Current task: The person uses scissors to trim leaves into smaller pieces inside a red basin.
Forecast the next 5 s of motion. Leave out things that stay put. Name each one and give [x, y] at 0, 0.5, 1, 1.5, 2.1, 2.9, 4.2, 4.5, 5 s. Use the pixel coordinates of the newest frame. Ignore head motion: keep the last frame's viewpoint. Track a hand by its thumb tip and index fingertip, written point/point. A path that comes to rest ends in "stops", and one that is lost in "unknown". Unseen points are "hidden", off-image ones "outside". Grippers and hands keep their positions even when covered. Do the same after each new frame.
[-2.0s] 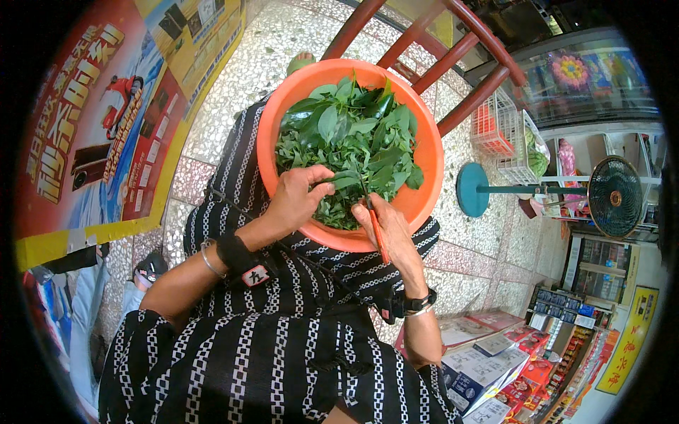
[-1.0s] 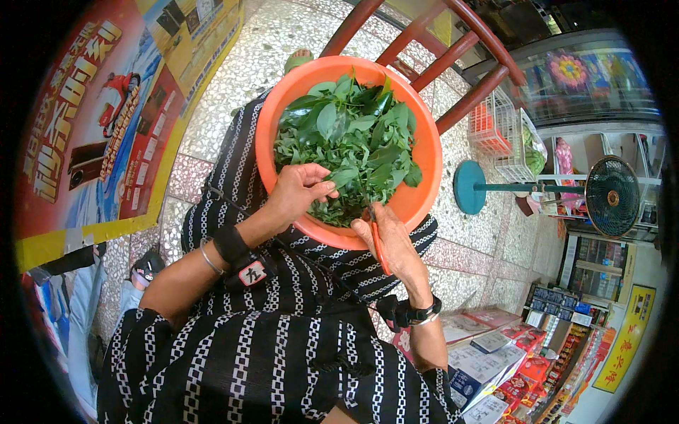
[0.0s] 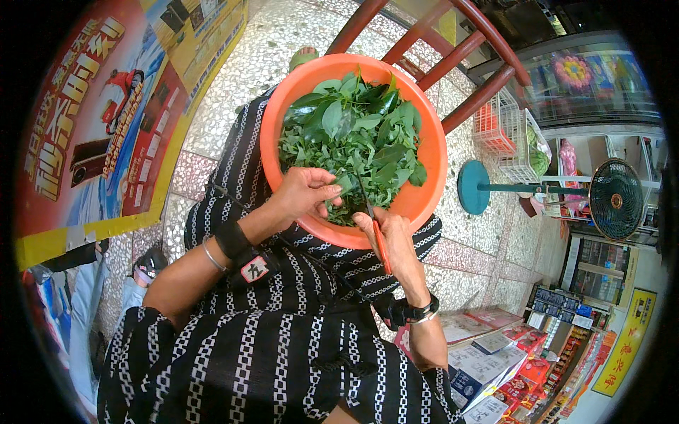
orange-handled scissors: [373, 222] [369, 224] [368, 224] [377, 226] [376, 226] [377, 228] [415, 229] [410, 228] [407, 228]
left hand: [338, 190]/[340, 191] [341, 198]/[339, 196] [340, 192]/[341, 188] [339, 187]/[340, 183] [339, 186]/[339, 184] [337, 183]/[340, 179] [356, 154]/[370, 147] [345, 119]/[355, 109] [345, 135]/[348, 108]
right hand: [354, 216]/[374, 229] [348, 220]/[369, 227] [348, 226]/[371, 221] [355, 221]/[374, 223] [354, 222]/[375, 223] [353, 228]/[374, 226] [412, 219]/[400, 239] [404, 217]/[394, 238] [399, 218]/[393, 238]

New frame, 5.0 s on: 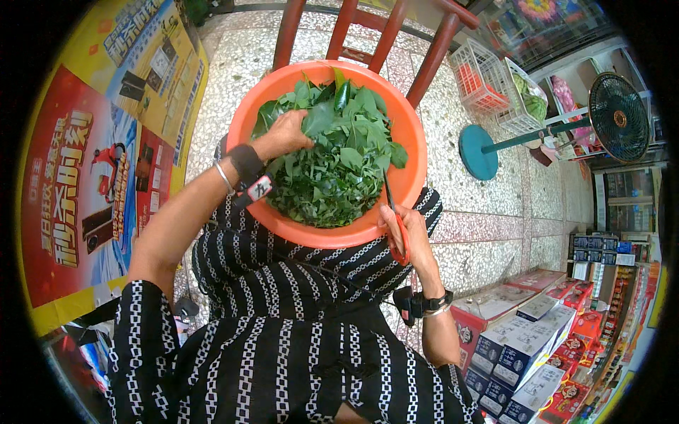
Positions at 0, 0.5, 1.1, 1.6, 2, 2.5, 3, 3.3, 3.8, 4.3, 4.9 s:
orange-handled scissors: [395, 213] [397, 214] [392, 214] [394, 203] [412, 215] [389, 214] [373, 216] [369, 219] stops
long green leaf: hidden hidden [331, 155] [316, 175] [303, 192] [303, 192] hidden hidden hidden hidden hidden
small green leaf: hidden hidden hidden hidden hidden [318, 130] [332, 178] [333, 181] [329, 185] stops
left hand: [311, 141]/[308, 115] [345, 158]/[344, 151] [306, 161]/[304, 160] [323, 170]/[339, 158] [323, 174]/[324, 173] [324, 145]/[328, 147] [321, 183]/[322, 186] [319, 183]/[324, 183] [318, 190]/[323, 186] stops
right hand: [381, 206]/[385, 227] [384, 206]/[385, 227] [376, 203]/[379, 219] [380, 190]/[375, 193] [402, 200]/[393, 205] [379, 203]/[369, 214] [356, 206]/[355, 209] [347, 213]/[360, 215] [348, 218]/[362, 226] stops

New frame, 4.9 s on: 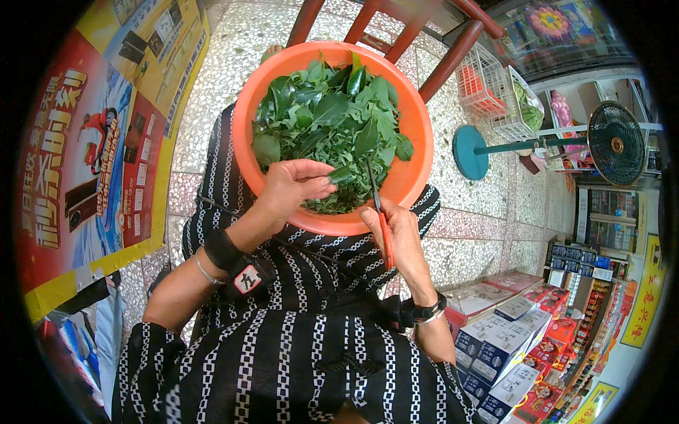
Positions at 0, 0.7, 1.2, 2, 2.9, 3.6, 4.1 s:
long green leaf: hidden hidden hidden hidden [316, 174] [335, 177] [346, 227]
left hand: [328, 178]/[332, 171] [327, 180]/[328, 175] [332, 185]/[334, 177] [334, 184]/[331, 164] [296, 177]/[306, 166] [321, 185]/[321, 177] [347, 190]/[375, 223]
right hand: [358, 209]/[372, 219] [356, 212]/[369, 215] [350, 214]/[366, 222] [351, 220]/[370, 224] [367, 207]/[382, 225] [367, 197]/[369, 207] [369, 216]/[367, 214]

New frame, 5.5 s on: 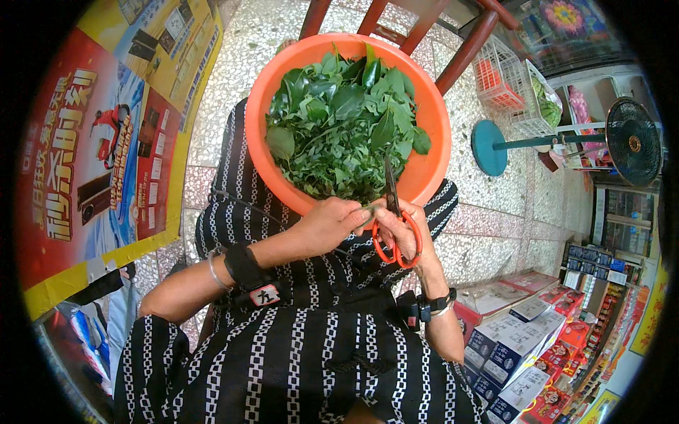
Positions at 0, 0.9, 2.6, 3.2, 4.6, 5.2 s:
orange-handled scissors: [394, 212] [421, 215] [389, 213] [387, 218] [388, 223] [387, 225]
long green leaf: [367, 215] [387, 220] [354, 189] [357, 189] stops
left hand: [367, 213]/[354, 229] [358, 146]/[357, 144] [338, 190]/[340, 192] [343, 190]/[345, 190] [350, 183]/[351, 187] [350, 188]/[352, 188]
right hand: [379, 205]/[373, 210] [405, 204]/[402, 212] [369, 212]/[382, 213] [365, 216]/[379, 219] [363, 219]/[383, 212] [360, 226]/[383, 215]

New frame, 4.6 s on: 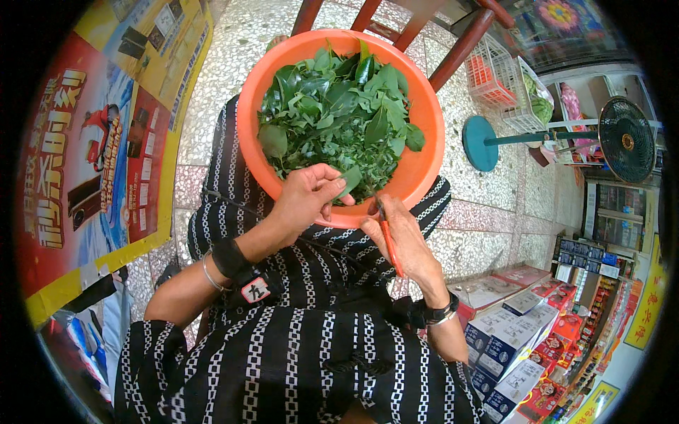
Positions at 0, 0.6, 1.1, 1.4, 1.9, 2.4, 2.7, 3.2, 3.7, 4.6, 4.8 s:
long green leaf: [349, 180] [353, 184] [350, 183] [357, 195] [354, 193] [348, 182] [357, 192] [356, 194] [352, 183] [361, 191] [354, 193]
left hand: [344, 181]/[345, 185] [344, 186]/[346, 186] [344, 184]/[345, 185] [349, 196]/[349, 198] [343, 193]/[343, 193] [340, 186]/[341, 185] [347, 195]/[347, 194] [347, 192]/[348, 188] [342, 187]/[343, 183] [345, 195]/[347, 191] [345, 194]/[346, 192]
right hand: [358, 218]/[378, 210] [355, 225]/[377, 213] [363, 220]/[380, 218] [357, 222]/[375, 224] [354, 228]/[375, 217] [359, 224]/[378, 214] [357, 223]/[378, 228] [357, 230]/[376, 215] [364, 221]/[381, 217] [355, 229]/[372, 213] [359, 224]/[374, 224]

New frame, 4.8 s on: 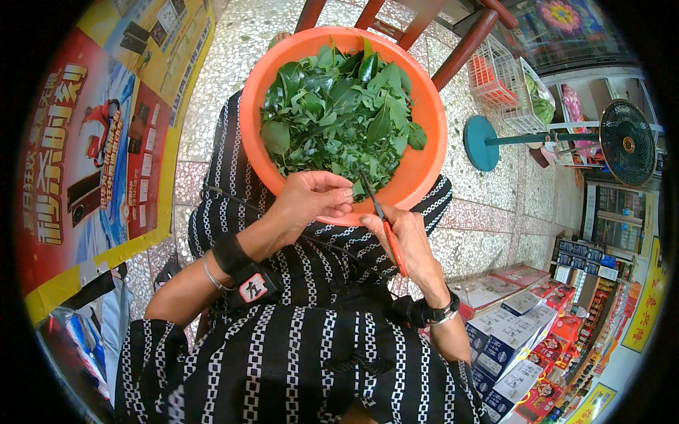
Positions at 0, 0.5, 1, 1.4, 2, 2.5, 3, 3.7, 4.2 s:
orange-handled scissors: [383, 220] [379, 223] [391, 210] [394, 210] [396, 198] [393, 195] [413, 190] [383, 207] [380, 214]
oval green leaf: [276, 137] [276, 137] [286, 131] [294, 126] [356, 196] [368, 190] [343, 179] [352, 184] [349, 182]
left hand: [347, 192]/[348, 189] [352, 195]/[350, 181] [274, 130]/[286, 120] [285, 133]/[286, 127] [350, 197]/[355, 161] [362, 203]/[372, 173] [347, 167]/[357, 182] [344, 181]/[354, 180] [343, 179]/[346, 178]
right hand: [361, 222]/[376, 222] [358, 228]/[373, 223] [372, 208]/[386, 221] [375, 207]/[383, 218] [377, 191]/[374, 196] [376, 185]/[373, 195] [399, 177]/[395, 187] [362, 204]/[380, 215] [359, 216]/[379, 219]

